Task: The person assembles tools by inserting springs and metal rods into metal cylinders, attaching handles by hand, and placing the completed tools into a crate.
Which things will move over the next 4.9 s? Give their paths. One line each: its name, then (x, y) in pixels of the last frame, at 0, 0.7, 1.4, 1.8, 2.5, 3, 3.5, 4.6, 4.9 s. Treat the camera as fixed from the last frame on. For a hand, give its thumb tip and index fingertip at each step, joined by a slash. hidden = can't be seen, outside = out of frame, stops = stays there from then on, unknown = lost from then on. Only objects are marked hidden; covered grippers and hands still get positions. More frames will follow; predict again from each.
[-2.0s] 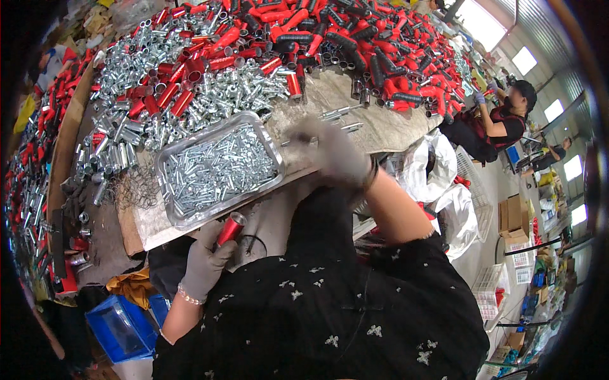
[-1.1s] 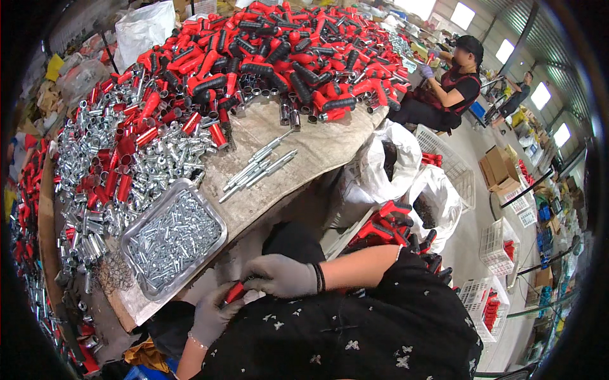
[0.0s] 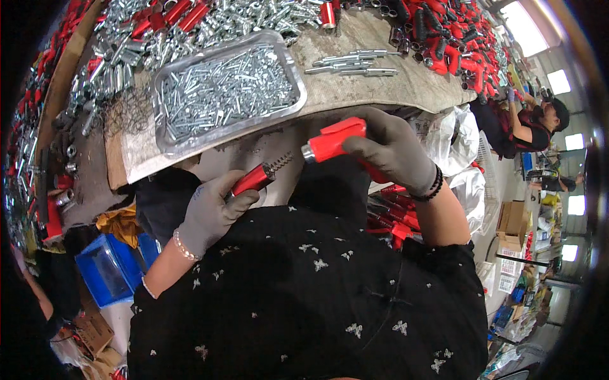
metal cylinder with red sleeve: (251, 181) (241, 213) (226, 198) (224, 190) (236, 227) (221, 193) (144, 216) (133, 209) (123, 222)
red and black pistol-grip handle: (350, 139) (280, 197) (275, 145) (290, 176) (279, 213) (261, 174) (64, 211) (106, 262) (102, 275)
silver nozzle fitting: hidden hidden hidden hidden hidden hidden hidden (154, 166) (147, 178)
left hand: (259, 193)/(251, 182) (240, 230)/(241, 235) (233, 214)/(224, 198) (230, 209)/(216, 190) (227, 246)/(239, 202) (222, 219)/(224, 182) (136, 213)/(151, 189) (115, 209)/(133, 184) (113, 229)/(122, 202)
right hand: (344, 145)/(342, 127) (295, 195)/(276, 186) (285, 190)/(281, 129) (284, 177)/(286, 156) (274, 214)/(265, 188) (263, 201)/(268, 171) (255, 6)/outside (152, 160)/(157, 160) (153, 165)/(168, 167)

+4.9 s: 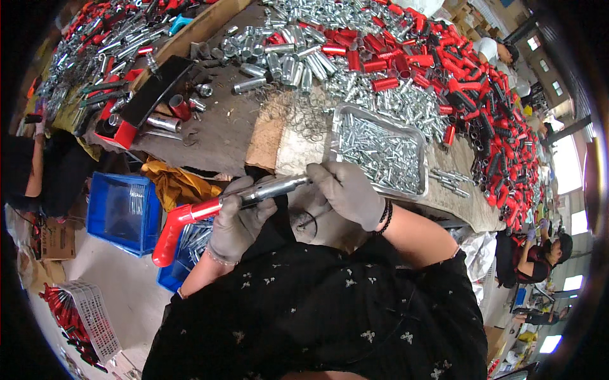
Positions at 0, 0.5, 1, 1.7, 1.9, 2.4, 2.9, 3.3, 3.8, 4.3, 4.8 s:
metal cylinder with red sleeve: (243, 198) (190, 208) (190, 200) (205, 212) (214, 215) (213, 223) (286, 226) (293, 236) (294, 235) (288, 230) (288, 229)
red and black pistol-grip handle: (172, 228) (140, 243) (140, 230) (147, 243) (154, 245) (157, 253) (204, 223) (223, 232) (221, 231) (214, 230) (215, 230)
silver nozzle fitting: (300, 180) (243, 181) (241, 178) (261, 191) (273, 195) (270, 201) (345, 236) (360, 246) (356, 239) (353, 232) (350, 231)
ribbed silver collar: hidden hidden hidden hidden hidden (332, 126) (345, 230) (349, 245) (346, 241) (339, 232) (336, 231)
left hand: (232, 198)/(248, 179) (176, 207)/(192, 189) (179, 201)/(192, 186) (192, 209)/(209, 195) (203, 211)/(219, 196) (201, 219)/(220, 203) (277, 223)/(292, 210) (287, 229)/(301, 221) (293, 235)/(302, 221) (287, 223)/(297, 213) (286, 224)/(299, 215)
right hand: (313, 173)/(317, 182) (232, 31)/(238, 20) (224, 46)/(235, 34) (240, 65)/(237, 61) (227, 78)/(233, 64) (328, 144)/(315, 107) (343, 236)/(344, 221) (351, 253)/(353, 235) (347, 250)/(349, 224) (350, 244)/(354, 216) (348, 241)/(355, 216)

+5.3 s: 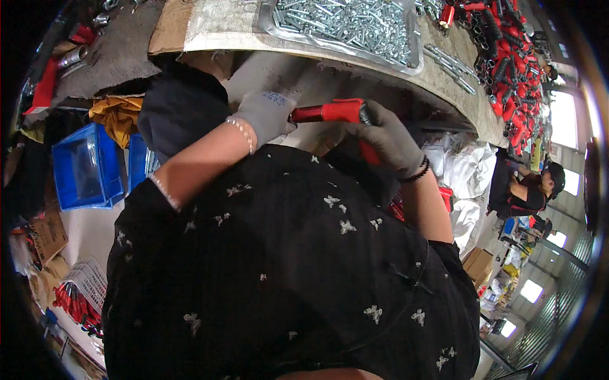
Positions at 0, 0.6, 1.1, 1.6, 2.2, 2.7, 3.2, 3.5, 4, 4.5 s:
metal cylinder with red sleeve: (306, 114) (298, 119) hidden hidden (357, 175) (432, 234) hidden hidden hidden hidden
red and black pistol-grip handle: (352, 114) (333, 113) hidden hidden (376, 206) (447, 252) (439, 217) hidden hidden hidden
left hand: (292, 127)/(286, 109) (274, 87)/(268, 77) (289, 140)/(287, 128) (286, 128)/(289, 122) (295, 135)/(301, 125) (358, 182)/(371, 160) (225, 135)/(232, 112) (276, 147)/(281, 130) (268, 141)/(275, 121) outside
right hand: (351, 118)/(345, 113) (324, 120)/(325, 114) (300, 147)/(302, 140) (287, 131)/(291, 129) (370, 228)/(375, 209) (442, 259)/(449, 249) (444, 219)/(447, 219) (418, 215)/(427, 208) (430, 57)/(432, 52) (485, 54)/(490, 54)

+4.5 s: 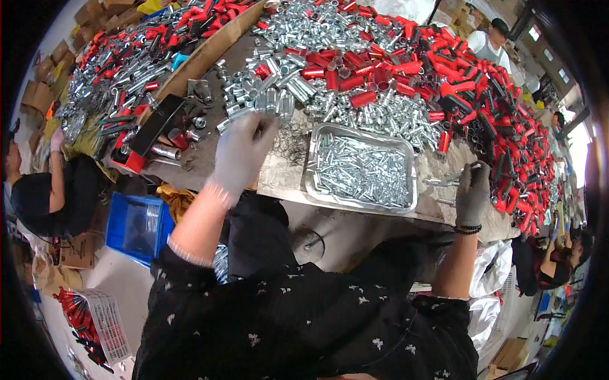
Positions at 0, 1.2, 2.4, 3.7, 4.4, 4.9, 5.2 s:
silver inner tube: hidden (269, 191) (254, 235) hidden (310, 251) (295, 237) (301, 241)
steel piston rod: (470, 167) (290, 229) (275, 219) hidden hidden hidden hidden
silver nozzle fitting: hidden hidden hidden hidden (334, 247) (309, 229) (316, 233)
dark slotted metal cylinder: hidden hidden hidden hidden hidden (479, 171) (493, 189)
left hand: (277, 127)/(271, 120) (255, 169)/(277, 172) (240, 236)/(244, 236) (356, 145)/(340, 125) (303, 262)/(304, 247) (280, 249)/(279, 239) (285, 247)/(285, 241)
right hand: (468, 166)/(473, 164) (296, 236)/(290, 248) (321, 121)/(316, 118) (415, 164)/(415, 155) (395, 209)/(395, 192) (476, 179)/(481, 178) (487, 190)/(487, 179)

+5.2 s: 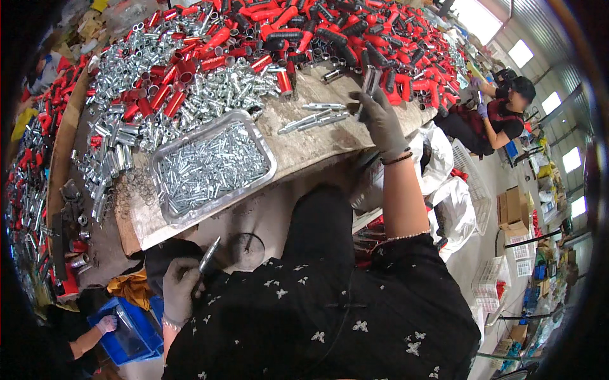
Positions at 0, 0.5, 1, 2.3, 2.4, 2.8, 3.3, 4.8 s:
silver inner tube: (207, 258) (199, 273) (194, 272) hidden hidden hidden hidden hidden
dark slotted metal cylinder: (368, 90) (275, 200) (240, 241) (214, 260) (213, 262) (202, 240) (203, 252) (190, 254)
left hand: (197, 273)/(196, 266) (188, 263)/(200, 264) (185, 273)/(191, 266) (201, 261)/(218, 256) (207, 265)/(220, 260) (195, 255)/(210, 248) (202, 255)/(214, 253) (185, 267)/(190, 260)
right hand: (361, 95)/(357, 85) (282, 207)/(270, 185) (265, 246)/(247, 228) (213, 253)/(212, 248) (206, 238)/(205, 231) (210, 177)/(209, 173) (210, 243)/(207, 236) (207, 164)/(198, 146)

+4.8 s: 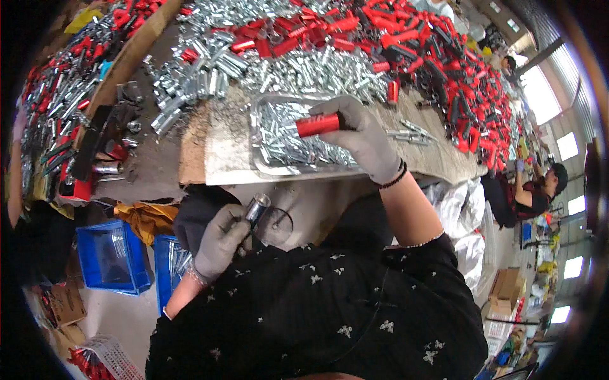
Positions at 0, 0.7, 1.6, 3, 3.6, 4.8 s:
dark slotted metal cylinder: (254, 211) (299, 233) hidden hidden hidden hidden
red metal sleeve: (320, 124) (337, 218) (235, 212) (294, 239) (254, 220) (282, 236)
dark coil spring: hidden hidden hidden (323, 231) (270, 205) hidden
left hand: (245, 222)/(249, 217) (300, 238)/(300, 227) (236, 224)/(239, 218) (292, 256)/(288, 228) (262, 231)/(256, 214) (286, 250)/(282, 229)
right hand: (325, 132)/(321, 112) (341, 232)/(340, 206) (388, 104)/(398, 105) (329, 238)/(325, 226) (442, 112)/(449, 109) (345, 229)/(341, 211)

